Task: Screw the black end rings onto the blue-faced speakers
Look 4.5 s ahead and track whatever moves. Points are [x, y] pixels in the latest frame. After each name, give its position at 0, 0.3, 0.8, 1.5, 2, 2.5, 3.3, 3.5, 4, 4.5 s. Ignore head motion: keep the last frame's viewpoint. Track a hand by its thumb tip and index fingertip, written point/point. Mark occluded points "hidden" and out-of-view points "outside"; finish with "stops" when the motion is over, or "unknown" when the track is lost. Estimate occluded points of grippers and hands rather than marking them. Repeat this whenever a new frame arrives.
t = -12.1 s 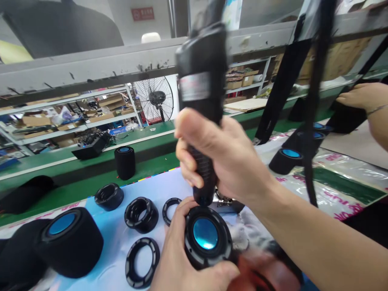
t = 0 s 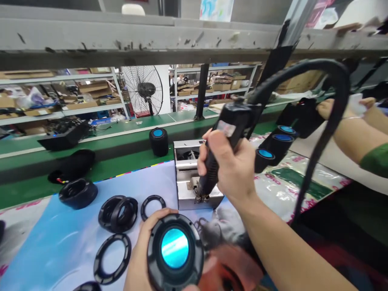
black electric screwdriver: [223, 150] [224, 144] [235, 134] hidden hidden [241, 123] hidden hidden hidden hidden
black blue-faced speaker: hidden [175, 251] [176, 254] [176, 253] [175, 254] [177, 253] [173, 253] [169, 256] [172, 256] [174, 256]
right hand: [201, 131]/[208, 144] [193, 140]/[205, 150] [211, 128]/[213, 139] unknown

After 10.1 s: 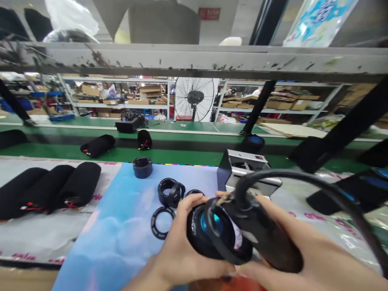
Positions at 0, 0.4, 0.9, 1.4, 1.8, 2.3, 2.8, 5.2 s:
black electric screwdriver: [261, 230] [225, 222] [247, 219] [232, 219] [240, 212] [241, 213] outside outside
black blue-faced speaker: [211, 231] [208, 233] [214, 228] [212, 229] [212, 226] [215, 227] [211, 223] [238, 218]
black end ring: [212, 228] [214, 227] [216, 226] [214, 228] [214, 224] [216, 226] [211, 223] [238, 218]
left hand: [239, 281]/[204, 198] [247, 276]/[210, 191] [241, 290]/[195, 189] [206, 245]/[204, 193] [195, 215]/[205, 191] outside/[202, 186] [236, 249]/[205, 198] [279, 246]/[232, 197]
right hand: [241, 250]/[222, 198] [226, 239]/[198, 201] [239, 247]/[217, 195] [234, 244]/[208, 196] [234, 247]/[207, 192] [238, 252]/[206, 193] outside [367, 82]/[334, 163]

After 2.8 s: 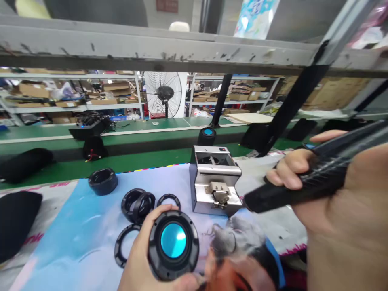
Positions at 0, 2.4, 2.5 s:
black blue-faced speaker: [173, 244] [198, 233] [197, 233]
black end ring: [173, 243] [198, 232] [197, 232]
left hand: [196, 275]/[170, 210] [236, 263]/[195, 203] [231, 258]/[191, 202]

